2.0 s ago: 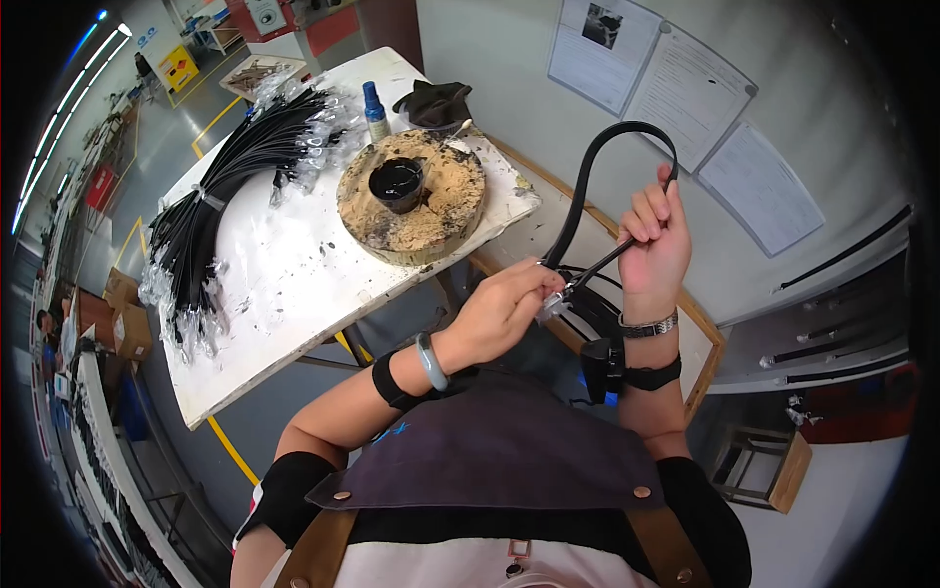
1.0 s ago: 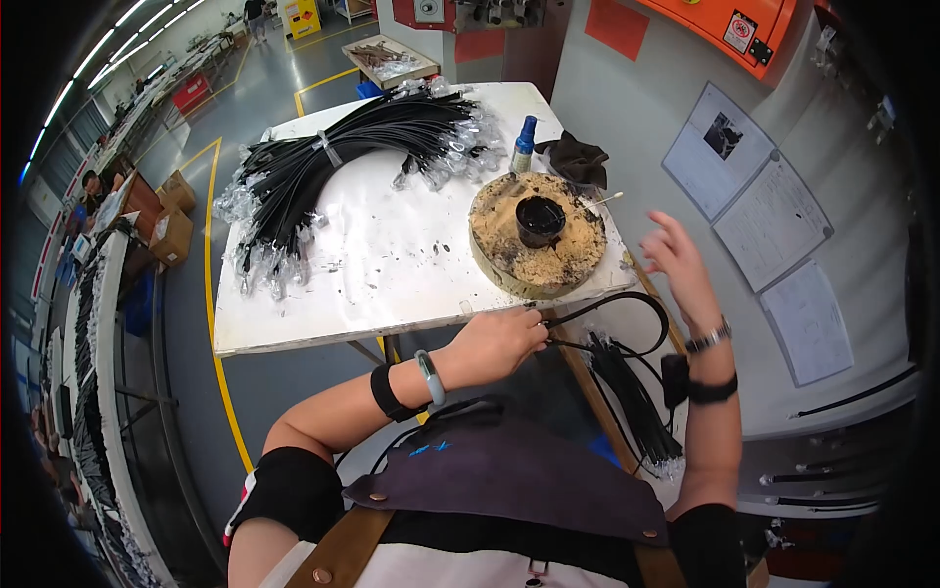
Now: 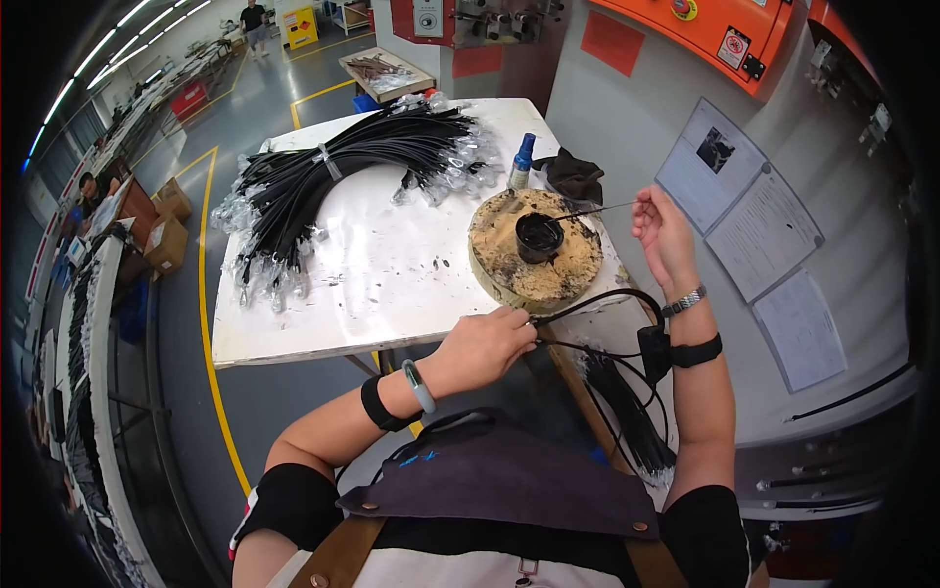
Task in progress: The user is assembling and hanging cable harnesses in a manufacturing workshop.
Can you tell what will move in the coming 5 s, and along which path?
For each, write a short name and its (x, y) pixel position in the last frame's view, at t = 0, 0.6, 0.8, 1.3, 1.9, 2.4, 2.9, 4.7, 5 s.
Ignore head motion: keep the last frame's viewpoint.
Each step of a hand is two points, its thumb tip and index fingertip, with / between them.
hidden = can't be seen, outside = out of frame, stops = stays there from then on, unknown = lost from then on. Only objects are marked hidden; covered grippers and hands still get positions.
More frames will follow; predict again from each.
black leather strap with metal clasps: (634, 293) (644, 273) (645, 275) (640, 279) (642, 281) (640, 282) (628, 291) (671, 265) (671, 265)
thin paint applicator stick: (596, 210) (613, 288) (612, 290) (610, 294) (609, 296) (608, 298) (584, 215) (638, 320) (640, 319)
left hand: (530, 350)/(521, 343) (554, 337)/(543, 330) (555, 339)/(546, 331) (553, 341)/(543, 334) (549, 343)/(539, 335) (546, 344)/(538, 337) (525, 351)/(515, 345) (569, 339)/(557, 337) (569, 338)/(557, 336)
right hand: (656, 188)/(641, 198) (685, 247)/(668, 261) (686, 250)/(669, 264) (680, 251)/(663, 265) (684, 251)/(666, 264) (681, 251)/(664, 265) (631, 191)/(614, 202) (710, 294)/(691, 304) (717, 294)/(697, 303)

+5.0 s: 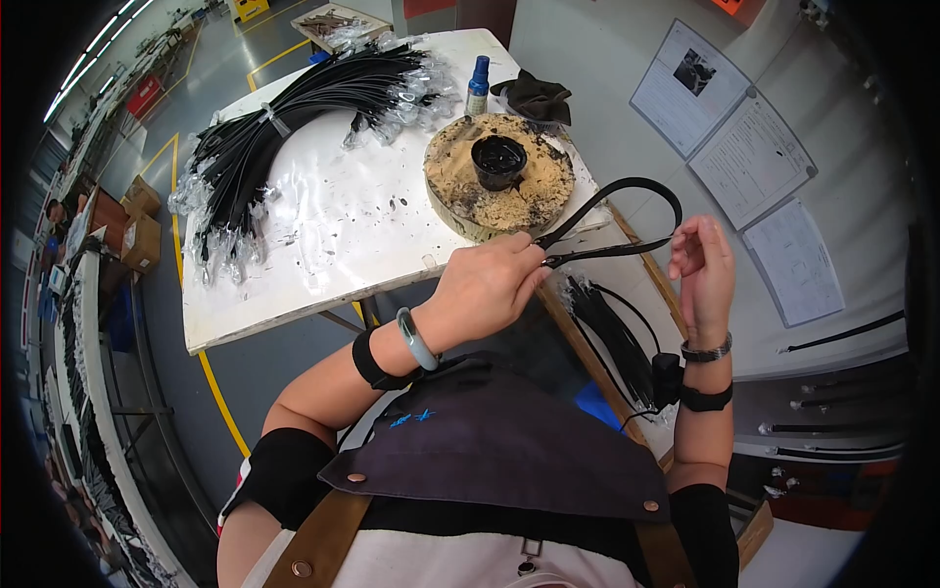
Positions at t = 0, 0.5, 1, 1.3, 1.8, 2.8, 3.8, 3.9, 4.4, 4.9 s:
black leather strap with metal clasps: (654, 185) (651, 186) (650, 186) (642, 210) (593, 206) hidden (593, 181) (592, 181) (607, 177) (604, 185)
thin paint applicator stick: (623, 247) (624, 246) (625, 245) (602, 187) (548, 127) (565, 217) (566, 214) (566, 214) (580, 160) (552, 135)
left hand: (542, 272)/(529, 271) (541, 274)/(527, 272) (539, 273)/(524, 272) (531, 281)/(512, 291) (475, 282)/(469, 307) unknown

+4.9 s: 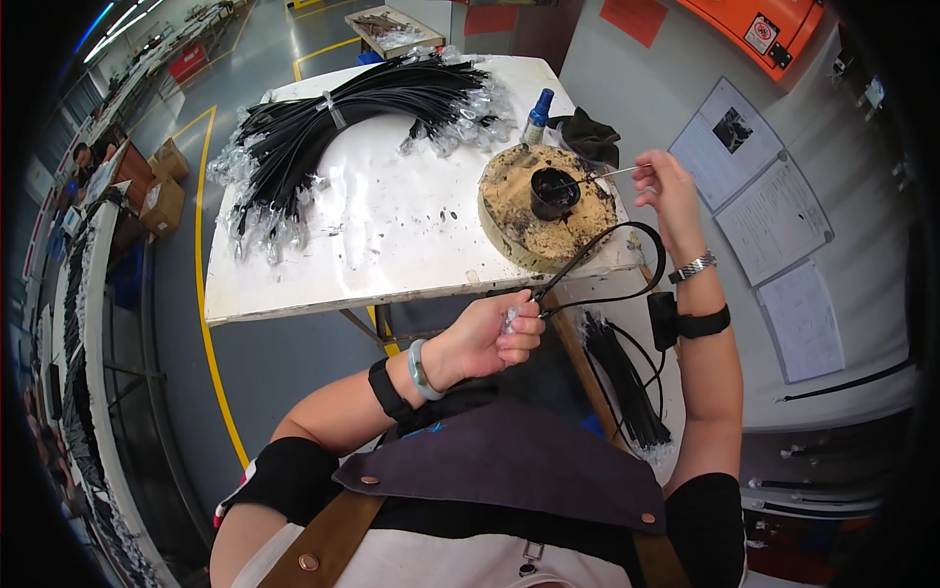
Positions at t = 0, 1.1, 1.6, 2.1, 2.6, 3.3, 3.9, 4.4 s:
black leather strap with metal clasps: (646, 228) (667, 206) (669, 206) (668, 204) (655, 208) (666, 194) (696, 215) (694, 206)
thin paint applicator stick: (607, 175) (620, 280) (627, 279) (631, 275) (620, 197) (619, 173) stops
left hand: (529, 292)/(515, 310) (546, 282)/(529, 301) (542, 281)/(529, 300) (542, 282)/(525, 301) (534, 284)/(518, 303) (532, 277)/(516, 299) (553, 284)/(536, 305) (556, 286)/(538, 303)
right hand: (652, 153)/(635, 165) (691, 241)/(671, 254) (698, 241)/(677, 255) (699, 241)/(678, 255) (694, 182)/(670, 187) (644, 276)/(633, 279) (627, 314)/(632, 295) (603, 325)/(600, 298)

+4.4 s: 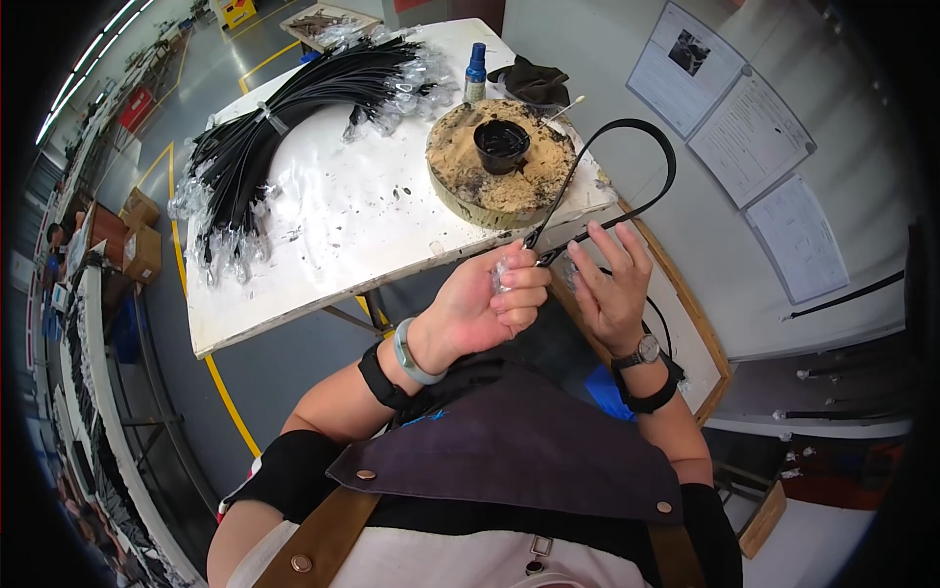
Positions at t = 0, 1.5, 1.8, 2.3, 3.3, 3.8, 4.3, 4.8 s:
black leather strap with metal clasps: (656, 131) (622, 123) (631, 131) (630, 135) (630, 130) (594, 182) (347, 128) (224, 169)
left hand: (521, 243)/(503, 265) (493, 244)/(479, 275) unknown
right hand: (582, 274)/(571, 246) (555, 233)/(571, 200) (548, 240)/(571, 215) (561, 231)/(587, 212) (659, 225)/(668, 185) (557, 92)/(548, 67) (551, 84)/(562, 77) (556, 82)/(567, 76)

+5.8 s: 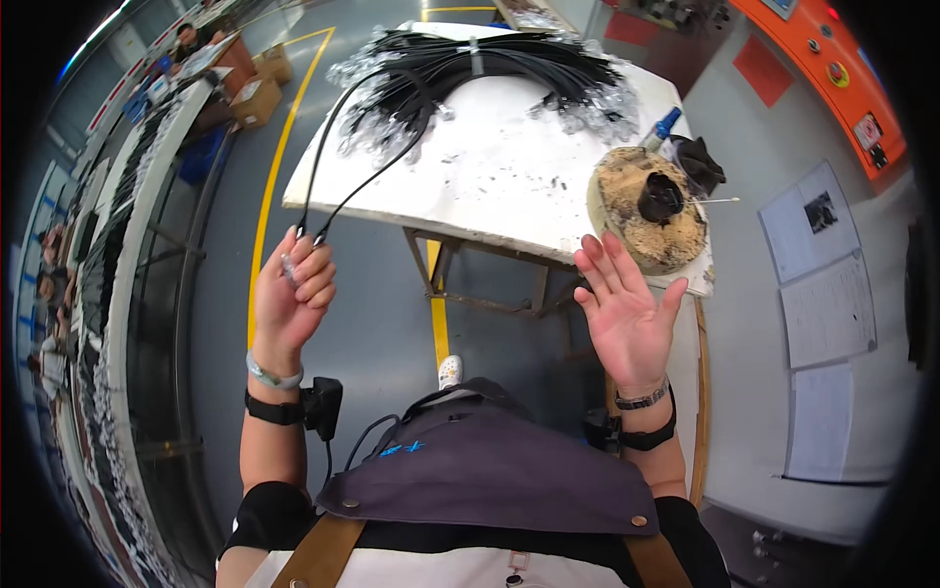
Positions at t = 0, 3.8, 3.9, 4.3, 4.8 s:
black leather strap with metal clasps: (404, 71) (332, 138) (338, 134) (344, 144) hidden
left hand: (295, 232)/(291, 266) (287, 309)/(294, 342) (289, 308)/(297, 339) (296, 312)/(301, 345) unknown

